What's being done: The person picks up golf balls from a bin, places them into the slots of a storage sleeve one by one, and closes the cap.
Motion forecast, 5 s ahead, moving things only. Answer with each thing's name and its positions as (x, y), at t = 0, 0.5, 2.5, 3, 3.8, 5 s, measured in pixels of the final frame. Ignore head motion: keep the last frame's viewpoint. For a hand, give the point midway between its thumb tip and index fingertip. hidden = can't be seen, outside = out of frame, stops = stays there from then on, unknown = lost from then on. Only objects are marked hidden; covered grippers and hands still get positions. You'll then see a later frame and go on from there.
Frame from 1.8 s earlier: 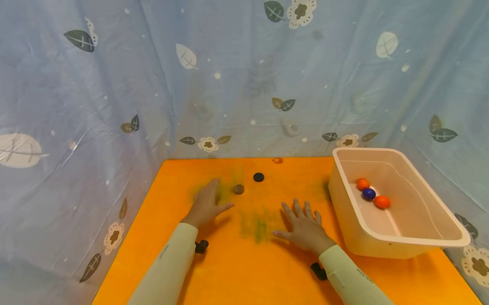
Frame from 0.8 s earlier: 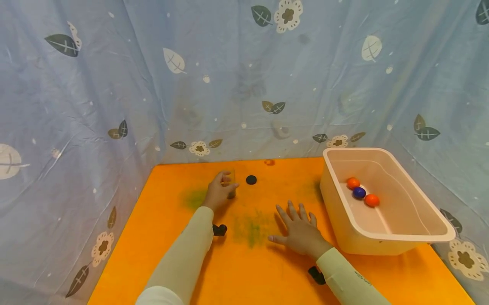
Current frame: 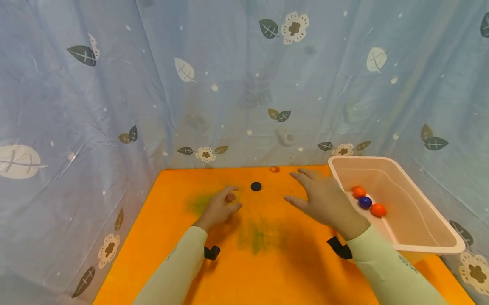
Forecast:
clear plastic sleeve tube: (233, 202) (235, 216) (241, 236) stops
blue golf ball: (365, 202) (365, 202) hidden (342, 157) (283, 176) (244, 228)
left hand: (243, 197) (244, 220) (254, 236) (254, 238) (253, 234) (250, 242)
right hand: (291, 187) (333, 156) (361, 197) (338, 160) (282, 181) (250, 228)

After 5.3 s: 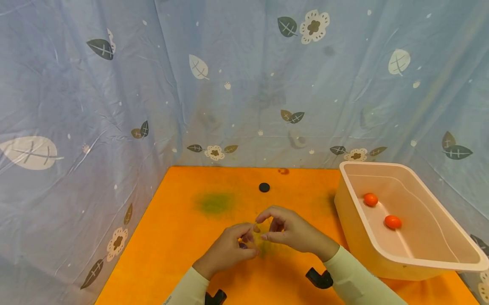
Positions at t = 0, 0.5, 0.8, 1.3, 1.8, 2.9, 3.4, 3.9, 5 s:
orange golf ball: (393, 222) (393, 222) (393, 222) (393, 222) (393, 222) (393, 222) hidden hidden (318, 172)
left hand: (261, 247) (264, 245) (265, 245) (264, 246) (262, 245) (255, 241) (253, 249) (252, 252) (261, 245)
right hand: (261, 232) (269, 220) (283, 202) (318, 164) (356, 168) unknown

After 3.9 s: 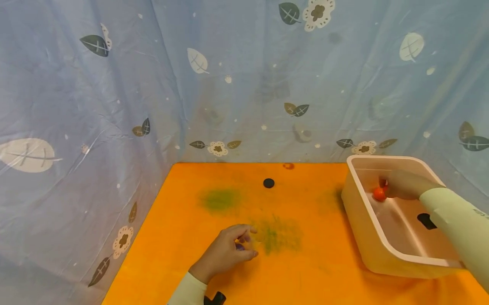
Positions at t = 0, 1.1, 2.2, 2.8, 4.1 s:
orange golf ball: hidden (323, 169) (270, 227) (254, 242) (252, 245)
left hand: (256, 252) (265, 245) (265, 248) (268, 248) (268, 246)

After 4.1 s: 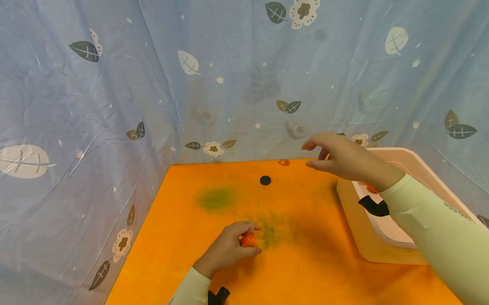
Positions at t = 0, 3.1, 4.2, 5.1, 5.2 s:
orange golf ball: (372, 188) (381, 159) (305, 160) (263, 222) (262, 225)
right hand: (308, 159) (378, 157) (304, 165) (261, 226) (260, 229)

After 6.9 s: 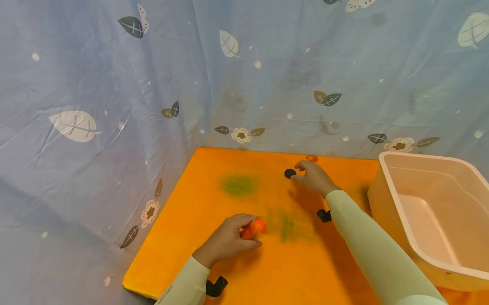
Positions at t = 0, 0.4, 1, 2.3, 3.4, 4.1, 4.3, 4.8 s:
clear plastic sleeve tube: (252, 230) (254, 232) (251, 231) (255, 225) (257, 221) (259, 220) (260, 214) (275, 205)
black round cap: (290, 174) (290, 173) (290, 173) (286, 186) (268, 215) (270, 215) (271, 208) (277, 192)
orange golf ball: (248, 233) (251, 234) (247, 233) (251, 228) (254, 223) (255, 222) (257, 216) (273, 207)
orange golf ball: (258, 226) (261, 228) (257, 226) (261, 222) (262, 219) (263, 218) (264, 212) (277, 201)
left hand: (266, 237) (267, 238) (265, 236) (268, 232) (271, 229) (272, 227) (275, 221) (287, 205)
right hand: (295, 174) (291, 173) (291, 173) (282, 189) (269, 219) (269, 219) (269, 212) (293, 202)

